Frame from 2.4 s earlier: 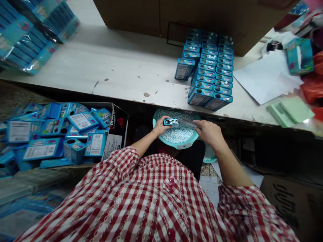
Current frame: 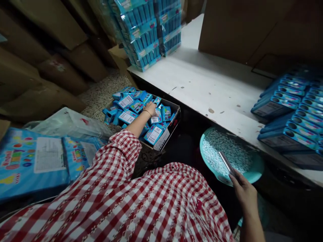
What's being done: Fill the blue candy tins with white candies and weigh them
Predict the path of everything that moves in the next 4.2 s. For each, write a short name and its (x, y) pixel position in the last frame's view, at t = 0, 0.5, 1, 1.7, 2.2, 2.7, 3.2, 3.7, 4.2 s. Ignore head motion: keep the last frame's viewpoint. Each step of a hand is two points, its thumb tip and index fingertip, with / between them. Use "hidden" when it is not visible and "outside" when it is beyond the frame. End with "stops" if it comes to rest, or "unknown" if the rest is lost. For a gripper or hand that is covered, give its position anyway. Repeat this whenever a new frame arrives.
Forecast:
metal scoop: (227, 163) (232, 167) (219, 151) (242, 156) (241, 154) (222, 154) (240, 154) (241, 151) hidden
blue candy tin: (155, 116) (162, 113) (206, 145) (227, 146) (230, 151) (215, 136) (223, 140) (227, 147) (219, 136)
left hand: (159, 117)/(157, 109) (163, 115)/(160, 105) (205, 147)/(201, 137) (221, 150)/(222, 142) (223, 153)/(226, 146) (213, 138)/(208, 131) (219, 144)/(218, 136) (222, 151)/(224, 144) (216, 141)/(214, 134)
right hand: (230, 175)/(233, 170) (238, 177)/(238, 172) (218, 152)/(218, 151) (249, 168)/(245, 159) (255, 163)/(249, 160) (221, 156)/(220, 152) (246, 163)/(241, 157) (251, 159)/(247, 157) unknown

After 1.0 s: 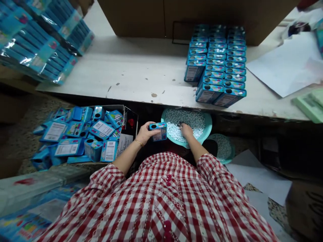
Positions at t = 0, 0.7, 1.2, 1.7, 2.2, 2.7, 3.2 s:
metal scoop: (181, 125) (192, 122) (187, 121) (184, 126) (191, 120) (187, 119) hidden
blue candy tin: (158, 130) (177, 120) (182, 123) (165, 117) (172, 117) (179, 121) (167, 116)
left hand: (160, 131)/(156, 125) (177, 125)/(175, 118) (180, 127)/(180, 120) (166, 119)/(161, 115) (173, 121)/(170, 115) (179, 125)/(178, 118) (169, 120)/(166, 115)
right hand: (180, 127)/(181, 126) (199, 127)/(195, 122) (197, 123)/(195, 122) (184, 129)/(183, 125) (196, 125)/(193, 122) (194, 121)/(193, 120) unknown

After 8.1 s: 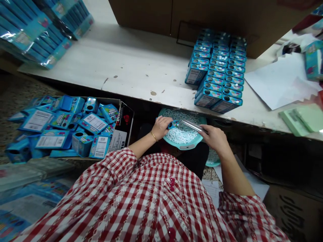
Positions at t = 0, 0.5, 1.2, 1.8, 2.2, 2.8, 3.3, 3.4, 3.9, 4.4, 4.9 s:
metal scoop: (192, 126) (193, 132) (183, 133) (183, 135) (186, 137) (180, 128) (185, 122) (188, 121) (185, 120) (178, 127) (185, 121)
blue candy tin: (173, 124) (178, 94) (193, 80) stops
blue candy tin: (91, 105) (91, 105) (92, 107) (92, 108) (88, 105) (141, 129) (164, 120) (171, 119) (177, 122) (164, 116) (170, 118)
left hand: (169, 127)/(173, 121) (180, 98)/(176, 89) (110, 103)/(96, 94) (100, 111)/(93, 103) (94, 107)/(87, 102) (138, 121)/(143, 122) (166, 126)/(164, 118) (172, 124)/(171, 117) (177, 126)/(179, 119) (165, 119)/(161, 113) (170, 122)/(169, 115)
right hand: (199, 131)/(197, 126) (197, 138)/(196, 134) (187, 139)/(188, 136) (187, 140)/(186, 137) (190, 143)/(189, 139) (180, 130)/(180, 128) (189, 128)/(188, 125) (193, 127)/(191, 124) (190, 124)/(191, 124) (177, 129)/(177, 127) (191, 127)/(189, 124)

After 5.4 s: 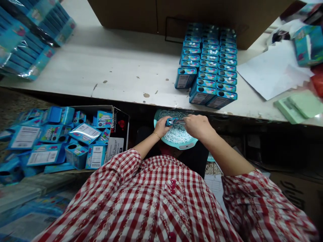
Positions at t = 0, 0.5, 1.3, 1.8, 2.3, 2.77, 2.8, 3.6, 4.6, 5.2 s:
metal scoop: (180, 120) (180, 121) (180, 122) (186, 128) (177, 123) (178, 124) (179, 123) (174, 125) (194, 120) (186, 131)
blue candy tin: (172, 122) (158, 118) (171, 122) (164, 119) (158, 118) (171, 123) (171, 123) (157, 119) (167, 114) (184, 85)
left hand: (171, 126)/(171, 119) (161, 122)/(156, 115) (170, 126)/(172, 118) (166, 123)/(163, 116) (161, 122)/(157, 116) (171, 126)/(171, 119) (171, 126)/(171, 119) (161, 123)/(156, 117) (170, 118)/(166, 109) (171, 97)/(162, 82)

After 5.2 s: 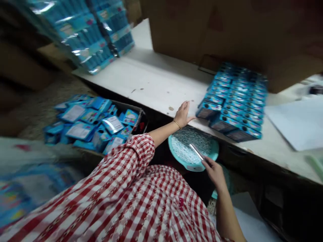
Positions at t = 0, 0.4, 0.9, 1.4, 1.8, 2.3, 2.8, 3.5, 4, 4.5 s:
metal scoop: (197, 153) (191, 151) (195, 152) (201, 153) (191, 148) (189, 143) (197, 145) (202, 147) (184, 145) (194, 143)
blue candy tin: (130, 118) (132, 116) (132, 108) (162, 141) (157, 158) (162, 151) (181, 139) (184, 139) (178, 133) (183, 138)
left hand: (192, 117)/(189, 103) (136, 121)/(129, 112) (133, 115)/(126, 104) (162, 136)/(161, 134) (150, 171)/(158, 154) (158, 157)/(161, 146) (185, 144)/(183, 136) (183, 142)/(181, 135) (176, 134)/(174, 130) (185, 143)/(183, 135)
right hand: (203, 162)/(201, 158) (194, 159)/(194, 155) (197, 159)/(197, 156) (205, 159)/(206, 155) (191, 152)/(191, 149) (191, 149)/(191, 146) (202, 153)/(200, 150) (208, 154)/(209, 150) (188, 151)/(188, 147) (201, 149)/(200, 147)

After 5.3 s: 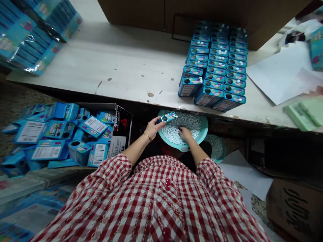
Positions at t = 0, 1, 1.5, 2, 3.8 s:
metal scoop: (180, 129) (183, 123) (180, 130) (183, 124) (183, 132)
blue candy tin: (168, 118) (174, 121) (166, 119) (172, 120) (192, 89)
left hand: (166, 122)/(163, 117) (174, 127)/(170, 119) (164, 125)/(161, 118) (171, 126)/(167, 118) unknown
right hand: (179, 132)/(178, 130) (191, 127)/(191, 126) (180, 132)/(180, 129) (190, 129)/(188, 125) (187, 138)/(187, 134)

